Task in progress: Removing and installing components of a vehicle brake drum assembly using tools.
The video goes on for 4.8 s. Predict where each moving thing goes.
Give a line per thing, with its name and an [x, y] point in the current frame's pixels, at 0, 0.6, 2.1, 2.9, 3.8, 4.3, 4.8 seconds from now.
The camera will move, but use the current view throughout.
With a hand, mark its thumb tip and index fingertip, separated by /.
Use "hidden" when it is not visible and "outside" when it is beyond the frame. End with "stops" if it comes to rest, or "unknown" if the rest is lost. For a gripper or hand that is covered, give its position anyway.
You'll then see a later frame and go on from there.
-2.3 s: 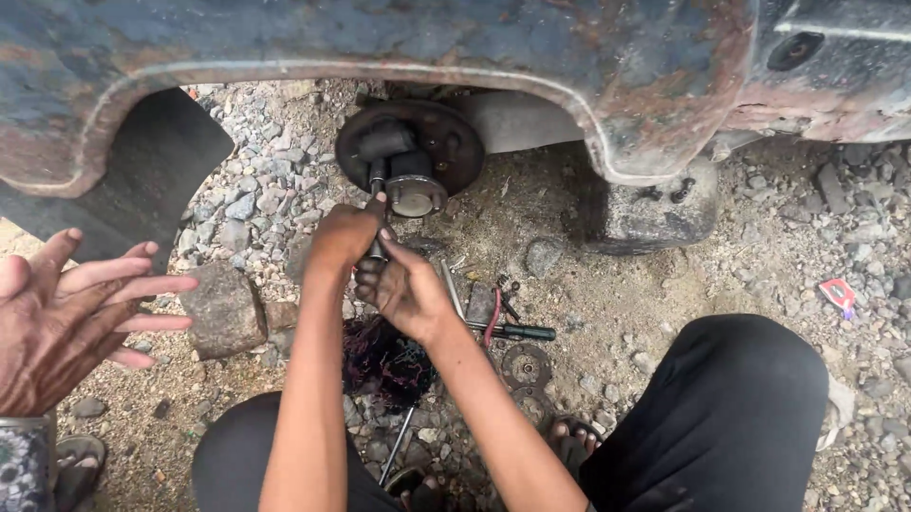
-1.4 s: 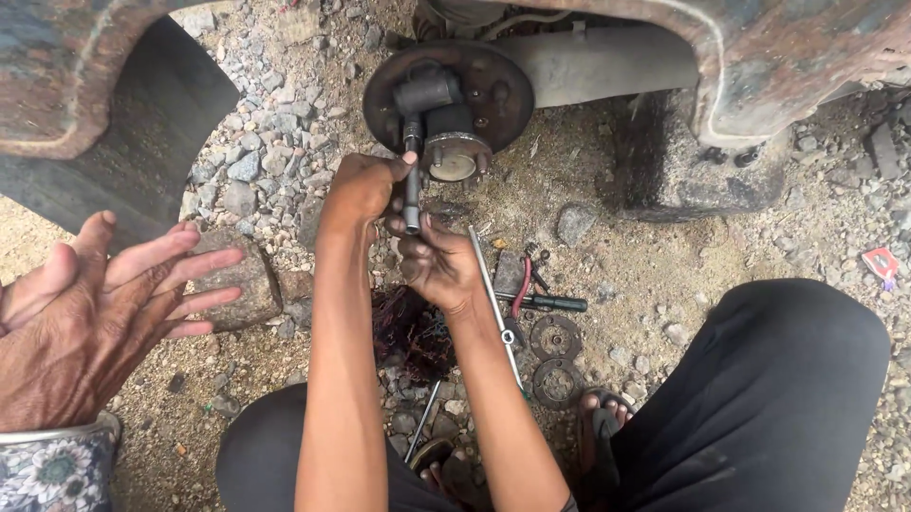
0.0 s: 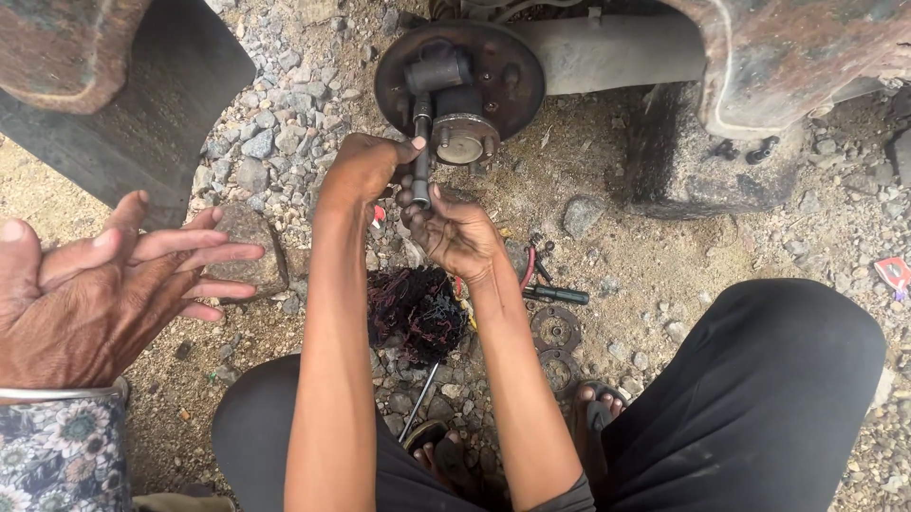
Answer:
long steel socket wrench: [421, 156] [414, 162] [408, 164] [413, 161] [425, 158] [414, 161] [411, 177]
left hand: [420, 144]/[420, 165] [415, 146]/[410, 161] [418, 153]/[419, 170] [413, 142]/[414, 164] [423, 142]/[417, 145] [411, 141]/[412, 162] [406, 159]/[409, 172]
right hand: [437, 190]/[412, 179] [425, 197]/[400, 191] [413, 202]/[393, 198] [421, 191]/[414, 195] [434, 193]/[420, 192] [422, 185]/[403, 184] [414, 198]/[402, 199]

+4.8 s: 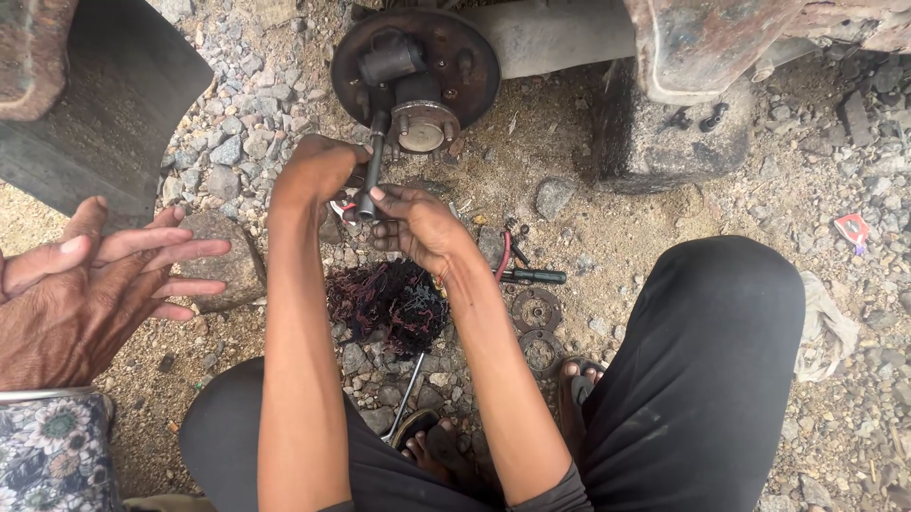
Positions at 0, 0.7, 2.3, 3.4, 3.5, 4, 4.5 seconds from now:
long steel socket wrench: [373, 171] [392, 250] [390, 313] [385, 256] [385, 244] [401, 195] hidden
wheel hub with studs: [423, 131] [423, 131] [423, 131] [377, 189] [366, 197] [377, 170] [377, 170]
left hand: [366, 153]/[372, 166] [405, 194]/[395, 198] [608, 146]/[607, 122] [102, 324]/[208, 304] [72, 342]/[169, 314] [47, 359]/[94, 338] [68, 320]/[142, 295]
right hand: [376, 191]/[365, 193] [381, 279]/[379, 264] [369, 384]/[366, 387] [387, 291]/[388, 296] [385, 275]/[388, 284] [408, 211]/[398, 220] [414, 201]/[402, 212]

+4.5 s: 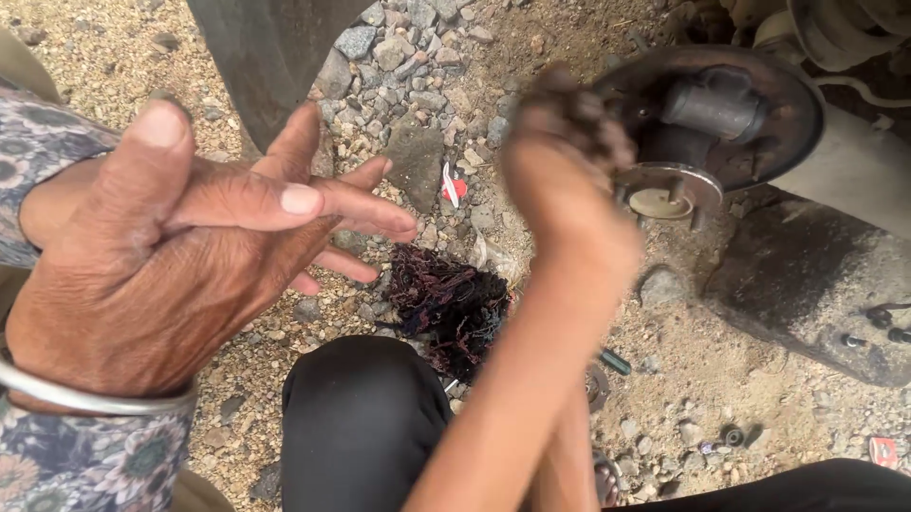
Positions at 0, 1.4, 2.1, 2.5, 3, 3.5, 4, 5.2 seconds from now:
long steel socket wrench: hidden [625, 203] [597, 239] [549, 191] [547, 197] [550, 223] [554, 205] [548, 217]
left hand: [222, 188]/[337, 205] [245, 155]/[359, 189] [236, 158]/[331, 184] [576, 254]/[522, 224] [533, 223]/[544, 240] [569, 258]/[536, 257] [558, 243]/[565, 269] [525, 219]/[553, 271]
right hand: [604, 236]/[586, 239] [553, 235]/[537, 223] [583, 243]/[559, 219] [540, 210]/[529, 200] [557, 207]/[530, 188] [551, 191]/[537, 187] [549, 187]/[531, 191] [562, 211]/[543, 202]

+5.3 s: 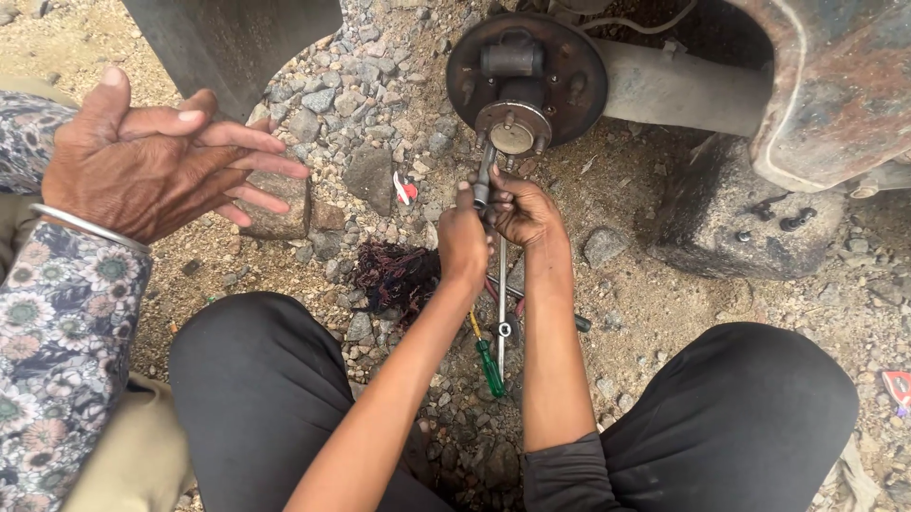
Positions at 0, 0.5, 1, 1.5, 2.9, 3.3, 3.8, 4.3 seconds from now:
long steel socket wrench: [484, 176] [487, 175] [472, 174] [473, 171] [465, 188] stops
left hand: [462, 187]/[491, 220] [499, 195]/[481, 218] [497, 186]/[473, 207] [487, 188]/[465, 191] [490, 205]/[472, 205] [455, 200]/[494, 215] [453, 201]/[482, 224] [445, 196]/[473, 224]
right hand: [496, 170]/[486, 172] [496, 163]/[472, 153] [486, 157]/[473, 158] [493, 164]/[480, 150] [486, 172]/[471, 168] [488, 176]/[477, 175] [492, 170]/[473, 161] [487, 168]/[468, 160]

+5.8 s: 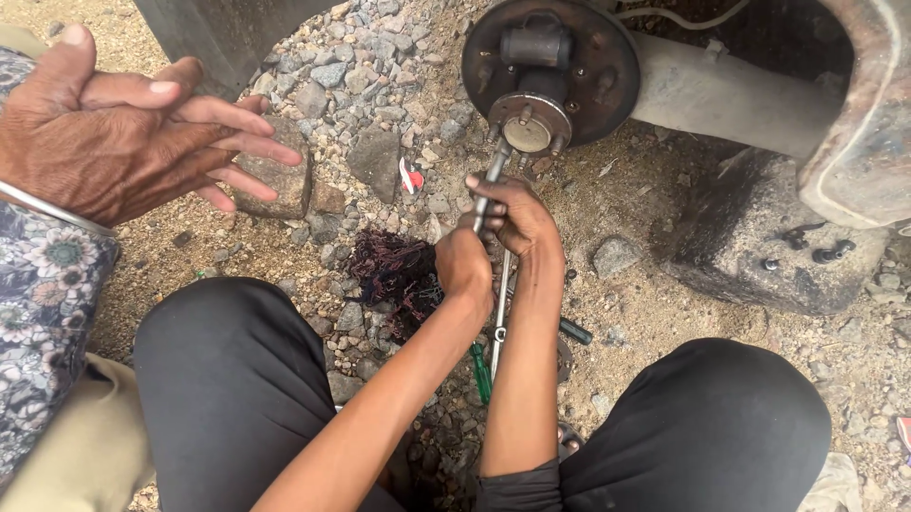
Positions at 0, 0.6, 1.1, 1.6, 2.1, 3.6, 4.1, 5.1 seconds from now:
long steel socket wrench: [488, 185] [515, 293] [535, 374] stops
round brake backing plate: [551, 71] [551, 71] [551, 71] [551, 71] [551, 71] [551, 71] [565, 84] [546, 101]
left hand: [468, 212]/[490, 240] [485, 197]/[475, 211] [489, 203]/[506, 210] [651, 236]/[666, 232] [673, 234]/[681, 243] [675, 150]/[683, 152] [559, 41]/[521, 4] [477, 110]/[484, 114]
right hand: [471, 179]/[478, 185] [464, 262]/[471, 259] [486, 319]/[484, 317] [637, 242]/[628, 233] [788, 279]/[817, 279] [742, 272]/[743, 277] [588, 148]/[588, 140] [609, 67]/[605, 57]

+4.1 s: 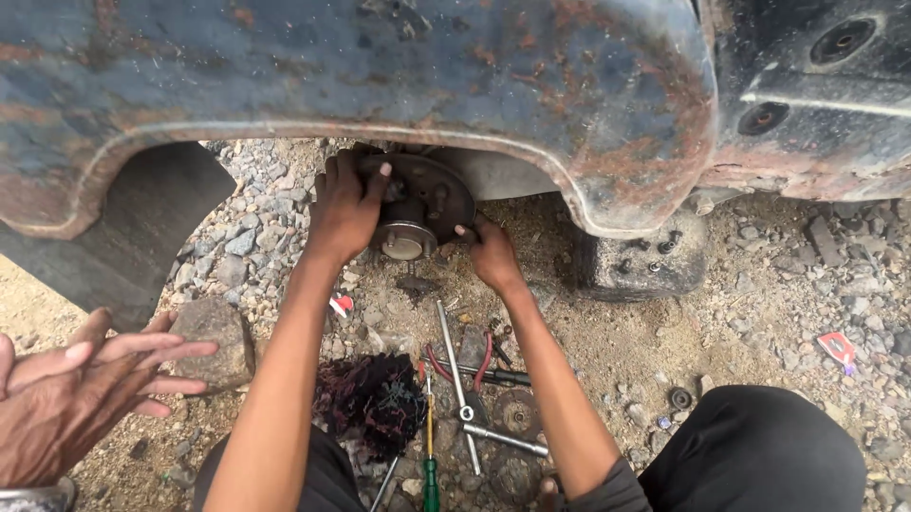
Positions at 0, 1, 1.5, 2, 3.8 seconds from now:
round brake backing plate: [413, 196] [408, 214] [400, 218] [398, 226] hidden
left hand: [388, 177]/[350, 156] [359, 233]/[367, 233] [371, 237]/[374, 229] [380, 251]/[390, 237] [189, 390]/[220, 372]
right hand: [459, 229]/[457, 220] [433, 182]/[429, 172] [402, 185]/[398, 176] [407, 211]/[394, 198] [383, 254]/[378, 257]

